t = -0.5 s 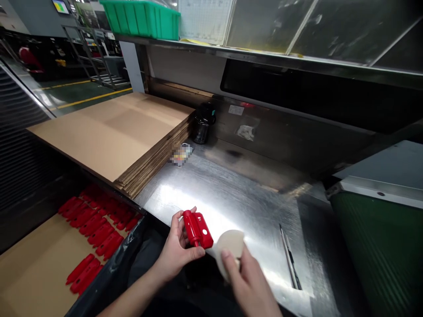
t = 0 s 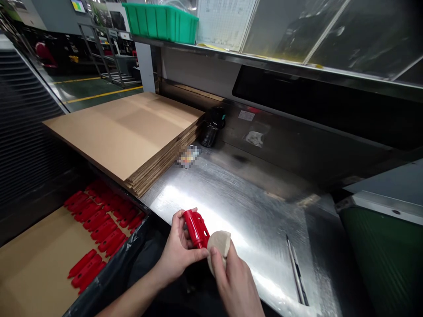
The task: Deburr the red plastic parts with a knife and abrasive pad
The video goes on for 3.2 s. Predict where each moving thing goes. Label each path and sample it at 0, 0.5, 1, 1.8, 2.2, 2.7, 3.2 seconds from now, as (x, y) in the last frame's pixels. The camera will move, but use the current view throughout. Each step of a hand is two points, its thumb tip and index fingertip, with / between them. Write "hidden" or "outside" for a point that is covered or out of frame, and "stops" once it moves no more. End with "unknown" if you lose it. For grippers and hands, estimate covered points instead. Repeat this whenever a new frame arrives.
beige half-round abrasive pad: (219, 248) (227, 241) (228, 246) (224, 244) (225, 240) (226, 241) (228, 242)
right hand: (215, 243)/(215, 253) (221, 242)/(220, 250) (222, 245)/(219, 251) (218, 245)/(213, 247) stops

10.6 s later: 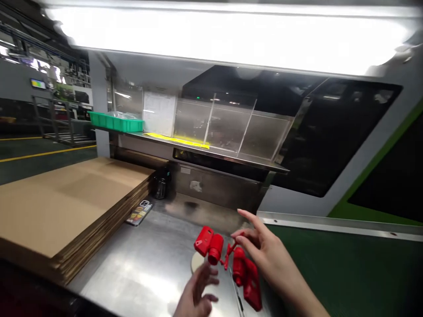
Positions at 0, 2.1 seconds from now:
red plastic part: (209, 244) (129, 239)
red plastic part: (247, 276) (203, 260)
red plastic sprue: (228, 255) (135, 243)
left hand: (198, 293)/(206, 261) (111, 244)/(142, 231)
right hand: (239, 232)/(238, 211) (203, 267)/(205, 235)

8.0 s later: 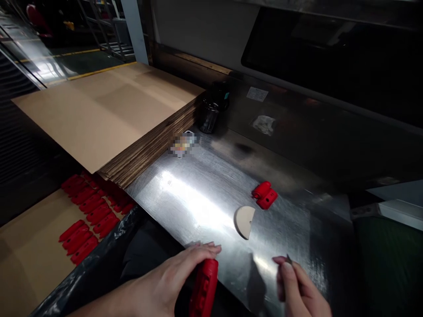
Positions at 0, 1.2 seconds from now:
beige half-round abrasive pad: (244, 221) (195, 252)
red plastic part: (204, 289) (176, 226)
left hand: outside/(218, 256) (181, 252)/(168, 205)
right hand: (277, 258)/(269, 260) (191, 236)/(191, 246)

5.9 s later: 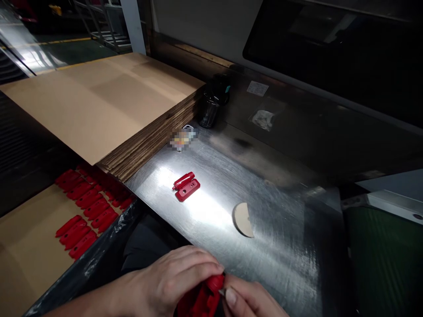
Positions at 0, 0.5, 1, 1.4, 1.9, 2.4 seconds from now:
slim metal knife: hidden (276, 253) (278, 247) (275, 263) stops
beige half-round abrasive pad: (243, 219) (243, 219) (243, 219) (242, 216) (233, 225) (222, 236)
red plastic part: (202, 298) (201, 284) (203, 242) (204, 231) (195, 225) (188, 223)
left hand: outside/(226, 270) outside/(224, 257) (192, 239)/(199, 222) (197, 244)/(196, 210) (206, 252)/(185, 204) (191, 242)/(182, 203)

